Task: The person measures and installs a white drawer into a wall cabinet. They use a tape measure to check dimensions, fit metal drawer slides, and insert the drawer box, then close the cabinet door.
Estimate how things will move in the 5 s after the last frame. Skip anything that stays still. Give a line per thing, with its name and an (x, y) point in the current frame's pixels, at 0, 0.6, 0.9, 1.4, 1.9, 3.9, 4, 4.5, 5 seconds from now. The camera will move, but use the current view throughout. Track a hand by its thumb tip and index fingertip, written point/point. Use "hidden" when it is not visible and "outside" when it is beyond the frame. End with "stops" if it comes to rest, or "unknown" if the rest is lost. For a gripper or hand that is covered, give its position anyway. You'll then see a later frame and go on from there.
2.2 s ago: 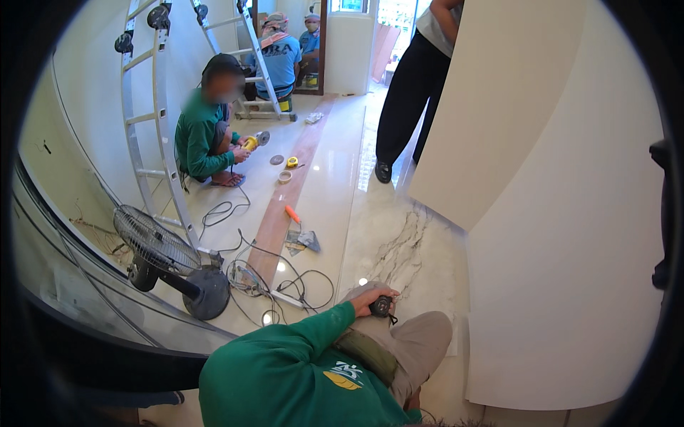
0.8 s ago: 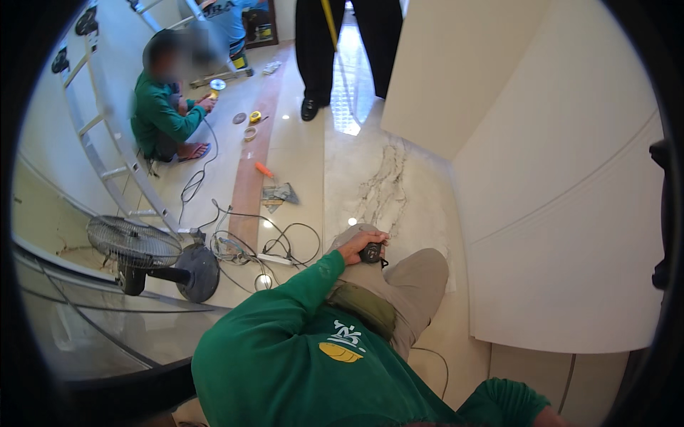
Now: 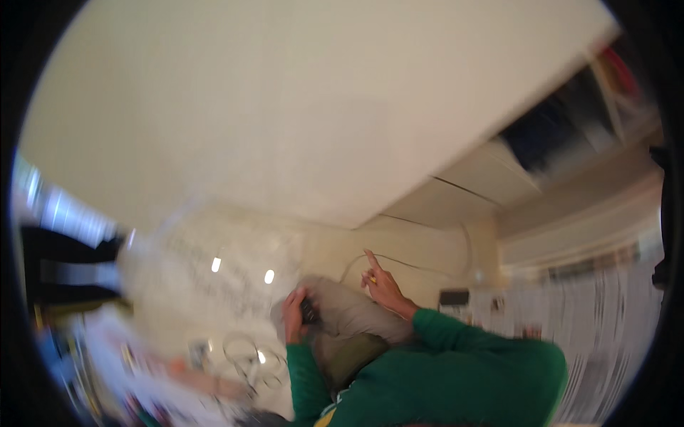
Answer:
black tape measure: (309, 312) (295, 338) (289, 350) (435, 310) (500, 316) hidden hidden hidden hidden
yellow pencil: (372, 280) (409, 281) (431, 282) (476, 281) (499, 245) hidden hidden hidden (642, 335)
left hand: (301, 290)/(307, 291) (283, 333)/(289, 340) (294, 328)/(295, 328) (449, 273)/(449, 264) (520, 283)/(499, 256) unknown

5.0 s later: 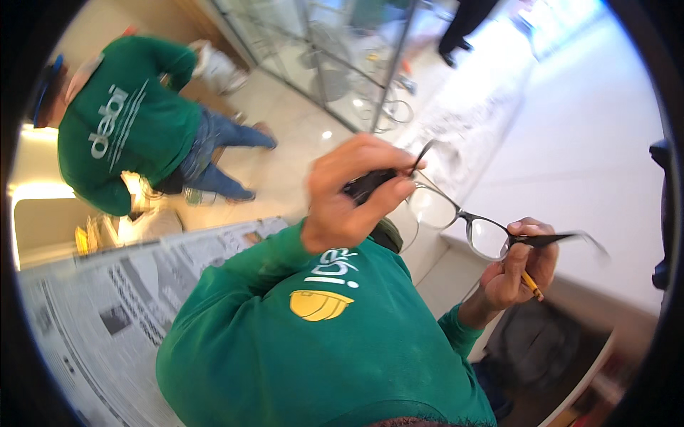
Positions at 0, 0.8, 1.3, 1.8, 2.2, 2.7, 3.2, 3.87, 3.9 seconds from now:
black-framed eyeglasses: (465, 217) (304, 69) (252, 68) (198, 125) (183, 180) (174, 218) (158, 235) (153, 280) (154, 285)
yellow pencil: (531, 285) (303, 74) (260, 50) (197, 114) (179, 178) (169, 218) (160, 248) (152, 278) (153, 282)
left hand: (407, 187)/(409, 165) (278, 194)/(277, 200) (283, 191)/(286, 194) (298, 190)/(302, 193) (299, 189)/(302, 190) (300, 167)/(307, 163) (244, 205)/(249, 201) (189, 257)/(191, 253) (188, 259)/(190, 255)
right hand: (521, 242)/(530, 224) (319, 60)/(316, 54) (251, 55)/(246, 53) (194, 120)/(189, 122) (178, 180)/(178, 182) (171, 218)/(170, 217) (159, 227)/(160, 226) (152, 274)/(153, 277) (152, 279)/(154, 282)

